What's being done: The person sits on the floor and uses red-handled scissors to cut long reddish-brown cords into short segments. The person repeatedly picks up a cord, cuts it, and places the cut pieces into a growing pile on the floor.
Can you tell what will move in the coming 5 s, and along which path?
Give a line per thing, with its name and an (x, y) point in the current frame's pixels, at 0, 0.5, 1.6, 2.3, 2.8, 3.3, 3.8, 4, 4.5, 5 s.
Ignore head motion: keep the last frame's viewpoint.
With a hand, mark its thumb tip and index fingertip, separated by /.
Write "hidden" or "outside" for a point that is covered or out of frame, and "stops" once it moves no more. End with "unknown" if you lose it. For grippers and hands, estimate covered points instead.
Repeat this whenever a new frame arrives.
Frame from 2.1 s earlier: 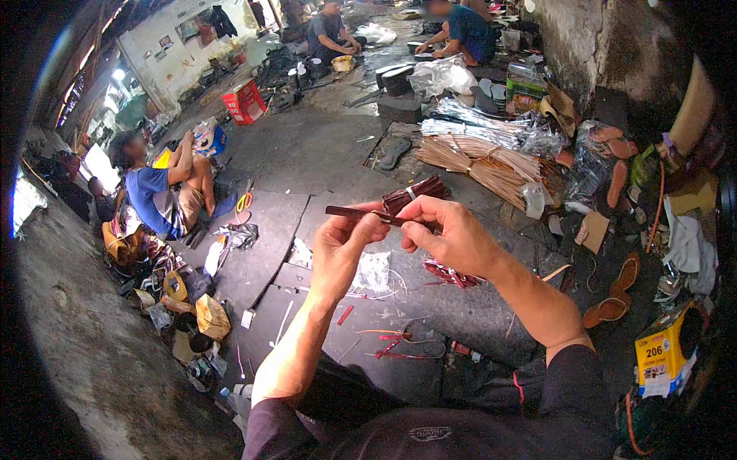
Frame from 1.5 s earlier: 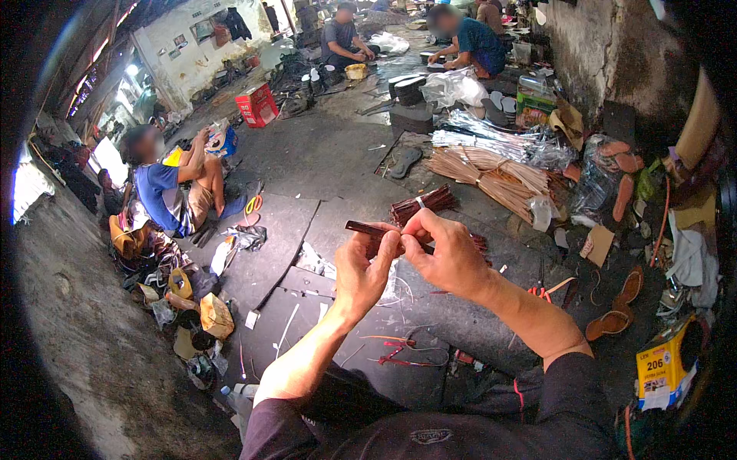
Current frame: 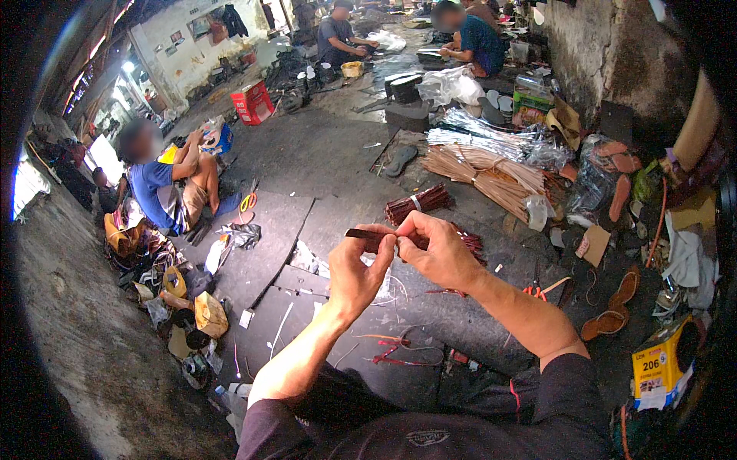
dark red strap with small buckle: (388, 238) (389, 231) (373, 230) (385, 230) (396, 234) (398, 236) (383, 244) (363, 256) (360, 279) (388, 273)
clear plastic bag: (536, 209) (536, 209) (536, 209) (536, 209) (536, 209) (536, 209) (536, 209) (536, 209) (539, 206) (501, 257)
small white plastic tray: hidden hidden hidden hidden hidden hidden hidden (537, 215) (541, 213) (497, 266)
left hand: (391, 238)/(386, 230) (394, 236)/(392, 228) (377, 227)/(378, 215) (394, 232)/(393, 219) (403, 236)/(403, 225) (405, 241)/(403, 231) (388, 249)/(388, 239) (367, 260)/(368, 248) (360, 286)/(361, 273) (388, 280)/(393, 264)
right hand: (401, 242)/(404, 238) (401, 238)/(403, 234) (505, 243)/(511, 247) (518, 261)/(523, 261) (521, 258)/(531, 258) (519, 255)/(529, 257) (528, 234)/(548, 239) (524, 228)/(546, 232) (534, 217)/(549, 220) (503, 277)/(519, 268)

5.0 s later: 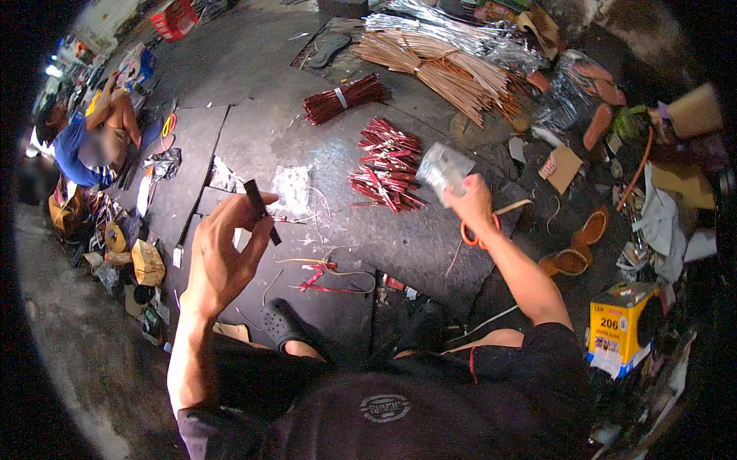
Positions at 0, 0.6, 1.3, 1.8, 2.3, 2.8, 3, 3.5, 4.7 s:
dark red strap with small buckle: (263, 212) (282, 192) (274, 182) (280, 182) (286, 181) (293, 180) (299, 184) (309, 219) (310, 219)
clear plastic bag: (444, 168) (429, 203) (495, 157) stops
small white plastic tray: (440, 176) (435, 219) stops
left hand: (265, 222)/(268, 199) (283, 202)/(289, 182) (270, 175)/(284, 167) (269, 173)/(286, 161) (265, 168)/(287, 161) (267, 165)/(291, 160) (271, 164)/(299, 162) (286, 190)/(318, 198) (287, 186)/(319, 197)
right hand: (447, 190)/(468, 181) (450, 198)/(477, 205) (464, 200)/(484, 182) (420, 251)/(433, 220) (414, 249)/(430, 216) (414, 243)/(435, 232) (425, 202)/(433, 202) (358, 222)/(319, 223) (361, 238)/(322, 238)

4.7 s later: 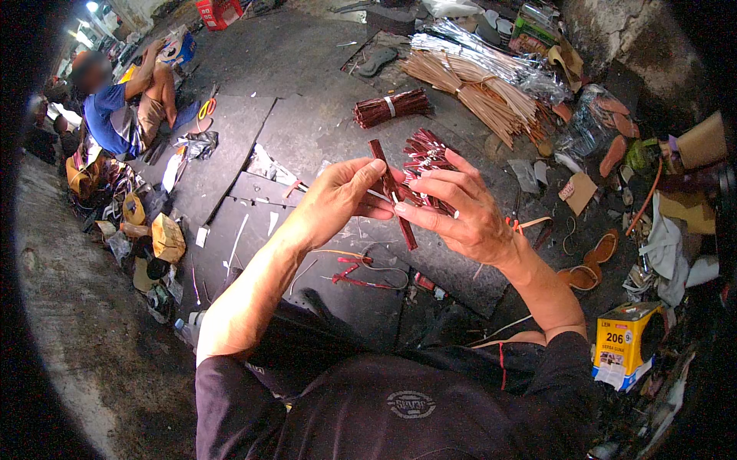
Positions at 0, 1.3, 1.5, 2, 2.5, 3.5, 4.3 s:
dark red strap with small buckle: (393, 194) (399, 216) (401, 209) (403, 212) (393, 187) (486, 187) (486, 190)
left hand: (382, 160)/(399, 178) (390, 179)/(404, 200) (392, 170)/(406, 191) (396, 181)/(405, 198) (377, 158)/(394, 170) (381, 197)/(379, 182) (367, 205)/(368, 191)
right hand: (431, 218)/(404, 211) (432, 226)/(408, 219) (433, 224)/(409, 219) (429, 224)/(406, 215) (432, 223)/(419, 205) (493, 197)/(502, 190) (420, 198)/(423, 183)

